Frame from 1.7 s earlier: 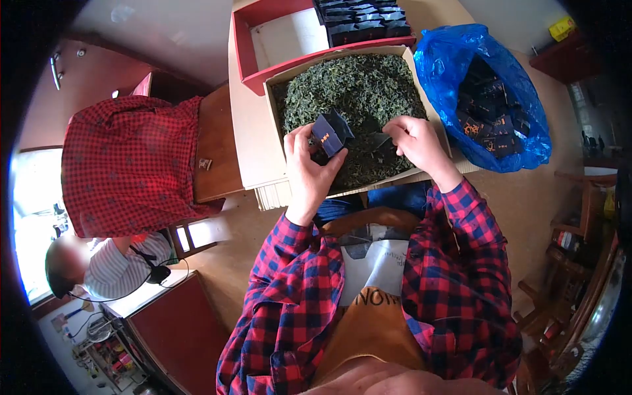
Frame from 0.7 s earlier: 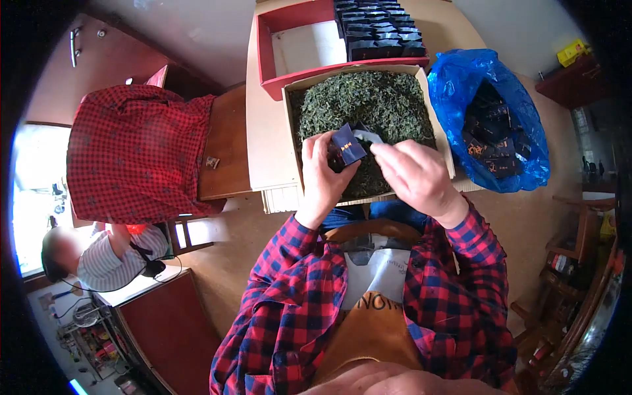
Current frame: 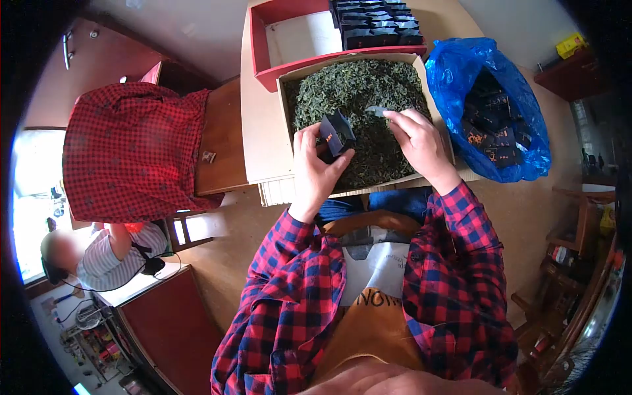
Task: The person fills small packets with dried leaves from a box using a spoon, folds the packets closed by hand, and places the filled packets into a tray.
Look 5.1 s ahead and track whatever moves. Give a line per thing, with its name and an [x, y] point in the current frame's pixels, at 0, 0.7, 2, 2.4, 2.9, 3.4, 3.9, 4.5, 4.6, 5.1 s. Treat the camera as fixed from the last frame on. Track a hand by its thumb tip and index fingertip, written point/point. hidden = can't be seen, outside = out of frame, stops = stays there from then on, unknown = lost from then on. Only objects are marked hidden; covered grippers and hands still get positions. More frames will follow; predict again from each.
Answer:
metal spoon: [379, 112] [392, 132] [401, 119] [393, 148] [389, 151] [385, 156] [389, 160] stops
small black packet with orange print: [336, 133] [342, 135] [334, 142] [337, 165] [343, 157] [345, 154] [342, 148] [347, 131] [344, 136] [327, 143]
left hand: [350, 152]/[326, 125] [351, 154]/[330, 125] [351, 156]/[325, 128] [352, 172]/[324, 145] [362, 173]/[329, 146] [360, 173]/[327, 145] [356, 174]/[324, 143] [360, 158]/[328, 128] [358, 159]/[328, 130] [358, 165]/[333, 126]
right hand: [393, 125]/[387, 115] [409, 118]/[402, 123] [417, 139]/[412, 128] [400, 169]/[397, 159] [390, 178]/[390, 164] [391, 180]/[390, 160] [406, 152]/[405, 141] stops

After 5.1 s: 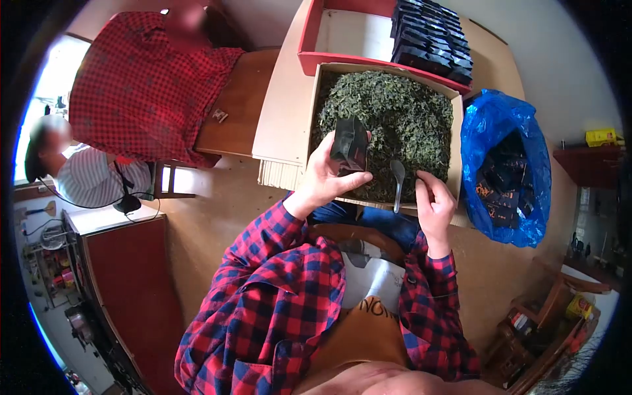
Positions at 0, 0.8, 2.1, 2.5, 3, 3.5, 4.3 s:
small black packet with orange print: [349, 147] [378, 164] [332, 63] [342, 44] [355, 11] outside [385, 4]
left hand: [370, 179]/[360, 133] [380, 186]/[369, 144] [322, 66]/[321, 59] [332, 41]/[330, 33] [351, 11]/[344, 8] outside outside/[373, 0]
right hand: [420, 181]/[420, 173] [396, 165]/[400, 159] [425, 185]/[425, 181] [423, 188]/[424, 184] [423, 187]/[423, 183] stops

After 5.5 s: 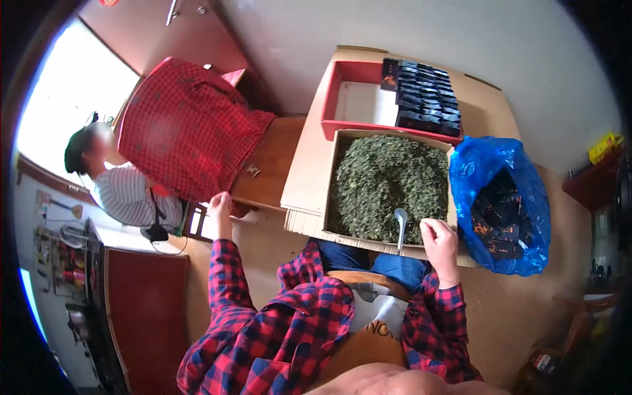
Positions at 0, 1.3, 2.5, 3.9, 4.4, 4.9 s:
small black packet with orange print: hidden hidden hidden [385, 202] [383, 208] [383, 216]
left hand: [224, 187]/[227, 193] [353, 305]/[366, 302] [359, 221]/[362, 218] [378, 222]/[381, 185] [373, 234]/[387, 198] [375, 235]/[386, 196]
right hand: [424, 225]/[424, 221] [421, 225]/[421, 221] [489, 185]/[488, 192] [391, 217]/[402, 207] [391, 229]/[402, 216] [380, 240]/[381, 217]

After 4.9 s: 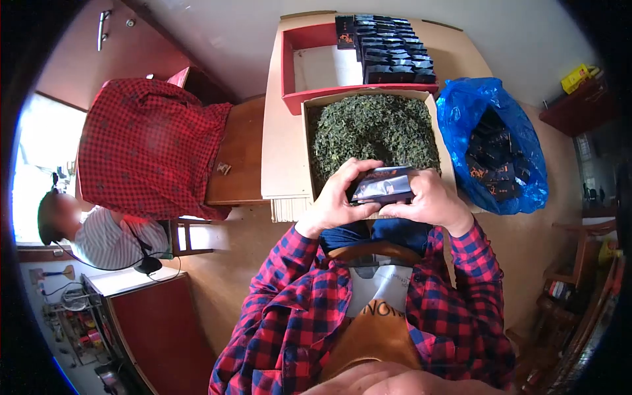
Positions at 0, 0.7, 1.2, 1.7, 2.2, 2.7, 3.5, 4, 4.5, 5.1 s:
metal spoon: hidden hidden hidden [397, 188] [399, 163] [391, 147] [383, 143] [410, 145] [395, 146] [392, 161]
small black packet with orange print: [381, 186] [371, 179] [356, 176] [348, 174] [343, 170] [344, 171] [351, 170] [363, 161] [365, 159] [348, 158]
left hand: [376, 208]/[378, 162] [365, 196]/[365, 152] [371, 193]/[356, 154] [371, 189]/[347, 156] [368, 186]/[343, 153] [368, 186]/[343, 153] [368, 184]/[347, 153] [369, 173]/[354, 144] [377, 174]/[358, 143] [372, 173]/[350, 145]
right hand: [384, 213]/[380, 188] [376, 201]/[373, 183] [373, 201]/[364, 172] [417, 196]/[408, 190] [406, 171]/[406, 166] [399, 153]/[399, 150] [393, 136]/[386, 137] [428, 137]/[417, 138] [414, 160]/[410, 150] [404, 160]/[402, 156]

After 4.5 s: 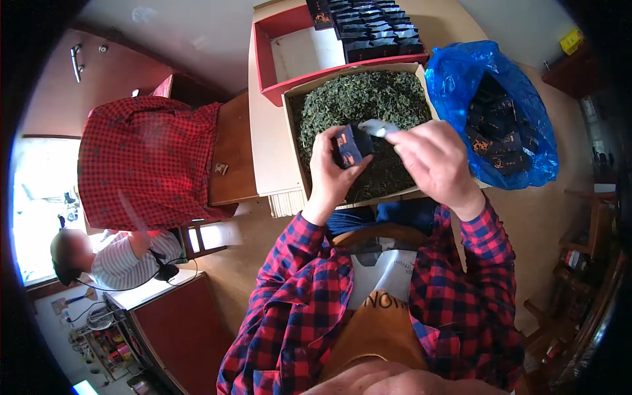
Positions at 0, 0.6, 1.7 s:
metal spoon: [381, 129] [385, 142] [371, 145]
small black packet with orange print: [353, 146] [334, 147] [355, 154]
right hand: [401, 146]/[394, 136] [396, 141]/[394, 137] [388, 161]/[380, 150]

